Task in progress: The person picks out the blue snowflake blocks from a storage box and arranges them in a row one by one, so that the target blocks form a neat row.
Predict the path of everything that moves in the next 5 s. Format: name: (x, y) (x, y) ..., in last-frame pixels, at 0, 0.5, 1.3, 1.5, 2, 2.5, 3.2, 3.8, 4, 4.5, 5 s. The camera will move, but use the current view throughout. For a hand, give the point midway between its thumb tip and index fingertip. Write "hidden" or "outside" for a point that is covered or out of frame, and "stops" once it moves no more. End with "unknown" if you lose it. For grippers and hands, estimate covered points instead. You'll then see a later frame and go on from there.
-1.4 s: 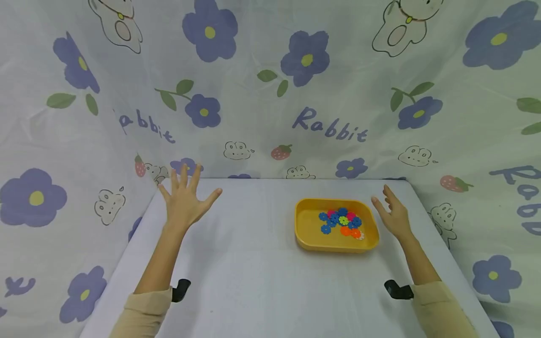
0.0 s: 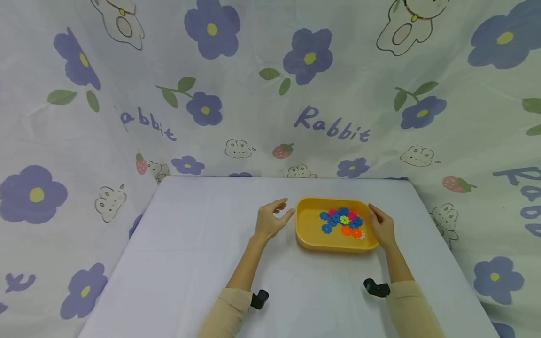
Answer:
blue snowflake block: (326, 228) (326, 228) (326, 228) (326, 228) (327, 228) (329, 227) (328, 228) (329, 219) (330, 215) (324, 207) (309, 199)
left hand: (286, 206) (315, 214) (331, 220) (329, 223) (325, 234) (327, 233) (325, 232) (328, 221) (328, 217) (323, 211) (308, 201)

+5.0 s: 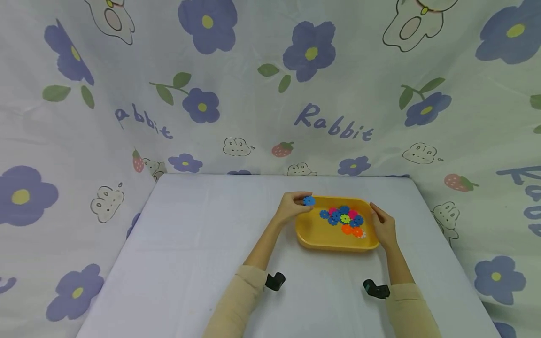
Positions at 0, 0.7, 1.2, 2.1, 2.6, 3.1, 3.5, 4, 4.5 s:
blue snowflake block: (309, 201) (266, 200) (236, 211) (229, 214) (229, 215) (229, 215) (227, 215) (222, 216) (218, 219)
left hand: (308, 202) (263, 201) (232, 212) (226, 216) (224, 217) (222, 217) (220, 217) (215, 218) (210, 221)

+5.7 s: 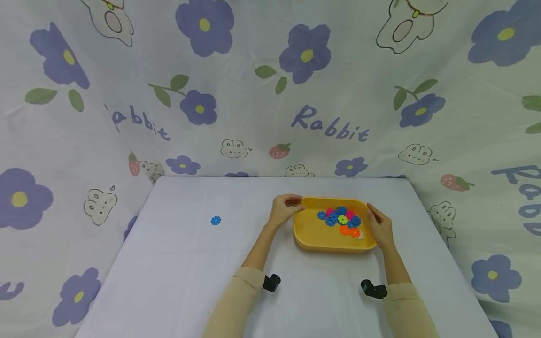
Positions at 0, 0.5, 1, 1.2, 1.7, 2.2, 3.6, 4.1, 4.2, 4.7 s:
blue snowflake block: (321, 215) (321, 215) (323, 214) (323, 214) (323, 218) (323, 217) (326, 216) (330, 222) stops
left hand: (299, 204) (318, 209) (325, 216) (324, 216) (321, 221) (321, 223) (326, 224) stops

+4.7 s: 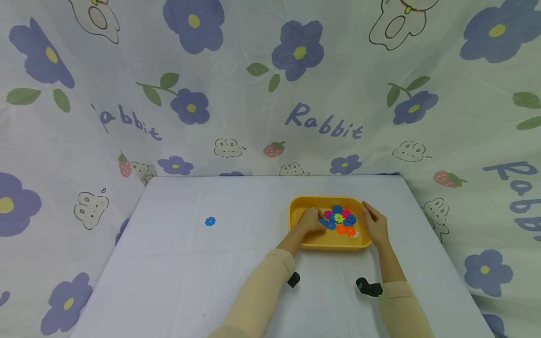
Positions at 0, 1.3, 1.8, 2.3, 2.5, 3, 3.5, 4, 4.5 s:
blue snowflake block: (324, 222) (286, 206) (250, 212) (231, 214) (226, 214) (219, 214) (218, 218) stops
left hand: (321, 227) (283, 207) (245, 214) (226, 217) (220, 217) (213, 217) (210, 221) stops

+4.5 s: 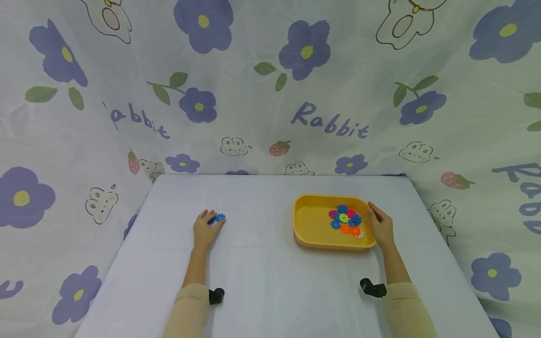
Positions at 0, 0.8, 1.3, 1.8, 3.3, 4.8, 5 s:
left hand: (213, 218) (215, 218) (214, 219) (211, 215) (324, 214) (333, 225) (334, 227)

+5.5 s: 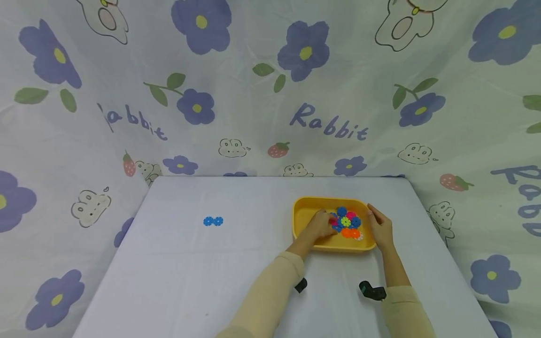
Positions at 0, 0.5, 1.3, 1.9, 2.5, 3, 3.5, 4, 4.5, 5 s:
left hand: (334, 229) (334, 230) (331, 229) (329, 227) (328, 216) (324, 219) (328, 223) (335, 230) stops

